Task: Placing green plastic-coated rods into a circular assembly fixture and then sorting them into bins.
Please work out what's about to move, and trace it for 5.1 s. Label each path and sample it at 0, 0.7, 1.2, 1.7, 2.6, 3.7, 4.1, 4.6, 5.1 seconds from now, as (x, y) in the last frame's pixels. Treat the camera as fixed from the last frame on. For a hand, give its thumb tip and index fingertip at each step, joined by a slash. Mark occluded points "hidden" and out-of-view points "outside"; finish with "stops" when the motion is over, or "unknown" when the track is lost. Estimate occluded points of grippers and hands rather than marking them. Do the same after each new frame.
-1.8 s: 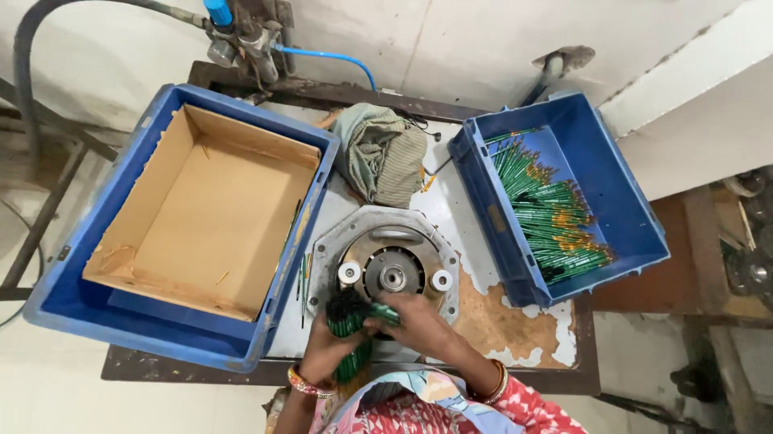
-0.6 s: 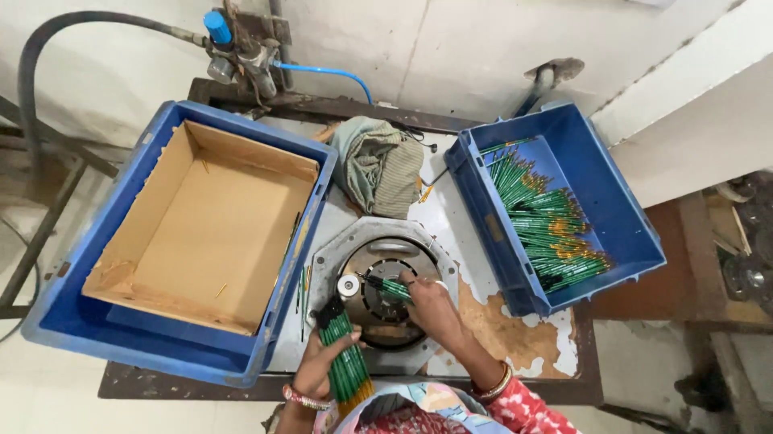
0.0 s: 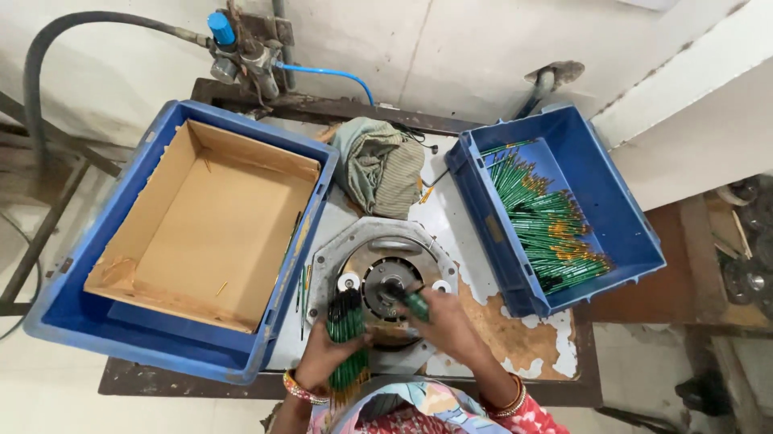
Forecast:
large bundle of green rods: (347, 341) (352, 340) (341, 353) (344, 341) (344, 338) (334, 340) (336, 360) (353, 342) (329, 351)
small bunch of green rods: (413, 303) (384, 328) (393, 283) (424, 288) (398, 281) (427, 288) (391, 293) (392, 319) (396, 296)
left hand: (367, 337)/(363, 316) (371, 345)/(367, 317) (348, 342)/(347, 330) (363, 331)/(356, 315) (360, 327)/(355, 314) (349, 333)/(347, 323) (345, 339)/(346, 329) (375, 348)/(370, 329) (340, 322)/(335, 315)
right hand: (401, 321)/(402, 304) (377, 336)/(387, 321) (405, 294)/(401, 268) (405, 298)/(409, 272) (414, 288)/(410, 267) (416, 286)/(430, 282) (402, 299)/(400, 283) (390, 325)/(400, 311) (406, 307)/(403, 280)

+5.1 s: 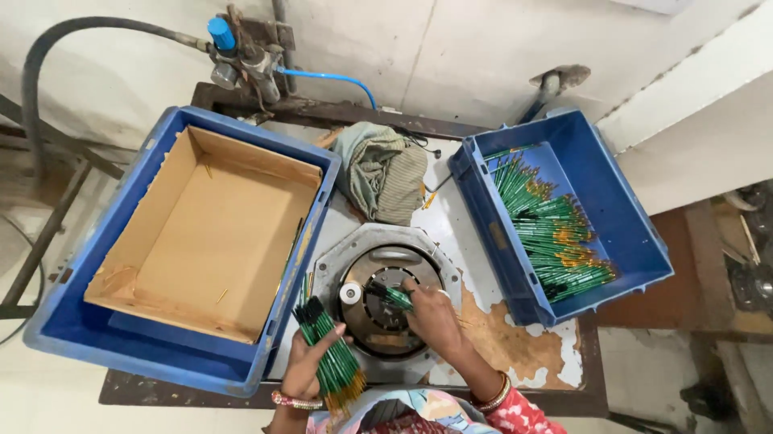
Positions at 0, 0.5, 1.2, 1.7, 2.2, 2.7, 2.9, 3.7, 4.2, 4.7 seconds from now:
large bundle of green rods: (330, 353) (348, 342) (342, 359) (346, 356) (348, 360) (354, 353) (356, 350) (357, 354) (345, 358) (294, 369)
small bunch of green rods: (397, 298) (383, 334) (404, 300) (400, 298) (403, 320) (409, 306) (407, 310) (408, 308) (408, 314) (547, 265)
left hand: (341, 325)/(336, 317) (371, 350)/(365, 328) (359, 350)/(356, 333) (360, 341)/(356, 324) (364, 353)/(365, 338) (375, 356)/(366, 335) (380, 353)/(372, 334) (380, 355)/(373, 338) (364, 351)/(355, 339) (308, 350)/(309, 346)
right hand: (408, 308)/(404, 281) (376, 341)/(385, 322) (399, 306)/(399, 282) (412, 307)/(405, 280) (383, 331)/(389, 330) (388, 310)/(387, 304) (393, 305)/(387, 295) (392, 309)/(389, 299) (390, 315)/(386, 309) (536, 276)/(542, 256)

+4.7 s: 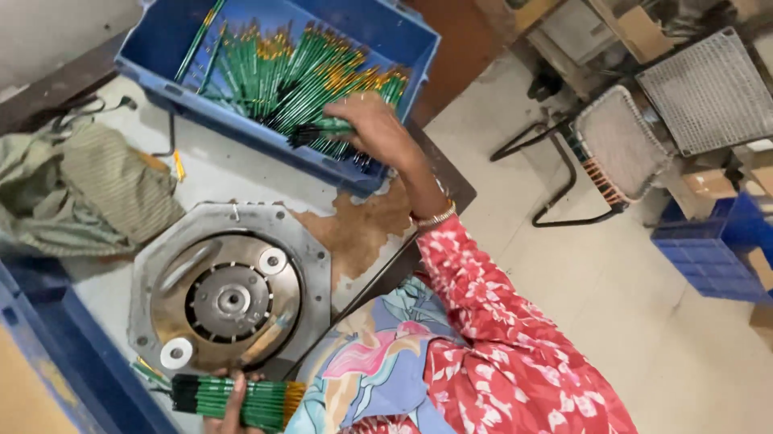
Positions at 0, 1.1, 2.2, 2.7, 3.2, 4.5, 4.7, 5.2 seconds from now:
large bundle of green rods: (239, 400) (220, 408) (232, 396) (219, 375) (241, 388) (223, 379) (231, 385) (220, 382)
thin bunch of green rods: hidden (234, 281) (216, 279) (236, 315) (219, 276) (222, 267) (223, 271) (241, 291)
left hand: (235, 377)/(233, 371) (220, 390)/(212, 379) (219, 374)/(219, 361) (236, 365)/(213, 350) (227, 367)/(225, 353) (215, 353)/(215, 346) (216, 367)/(221, 352) (227, 361)/(225, 348)
right hand: (337, 147)/(324, 124) (235, 259)/(234, 258) (220, 285)/(213, 280) (229, 326)/(224, 315) (214, 285)/(210, 283) (234, 272)/(217, 267) (240, 270)/(214, 258) (241, 304)/(232, 298)

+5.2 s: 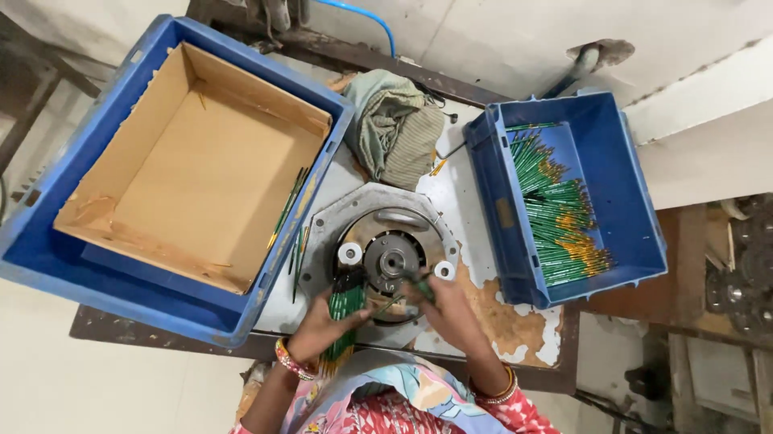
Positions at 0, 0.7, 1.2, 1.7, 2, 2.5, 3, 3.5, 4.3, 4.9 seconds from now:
large bundle of green rods: (343, 316) (347, 309) (338, 322) (342, 314) (338, 321) (346, 314) (333, 332) (339, 310) (334, 311) (349, 311)
thin bunch of green rods: (420, 287) (388, 293) (399, 257) (449, 281) (400, 257) (431, 286) (401, 262) (405, 255) (411, 257) (391, 298)
left hand: (365, 311)/(366, 301) (365, 316)/(364, 297) (349, 310)/(352, 304) (363, 306)/(362, 300) (346, 309)/(349, 301) (368, 309)/(366, 295) (348, 317)/(350, 309) (357, 298)/(357, 297) (352, 301)/(353, 301) (366, 322)/(368, 308)
right hand: (413, 293)/(409, 283) (393, 294)/(393, 281) (411, 271)/(409, 252) (420, 289)/(417, 272) (413, 272)/(408, 252) (410, 286)/(418, 281) (405, 271)/(403, 256) (425, 272)/(422, 253) (419, 270)/(418, 258) (396, 302)/(395, 282)

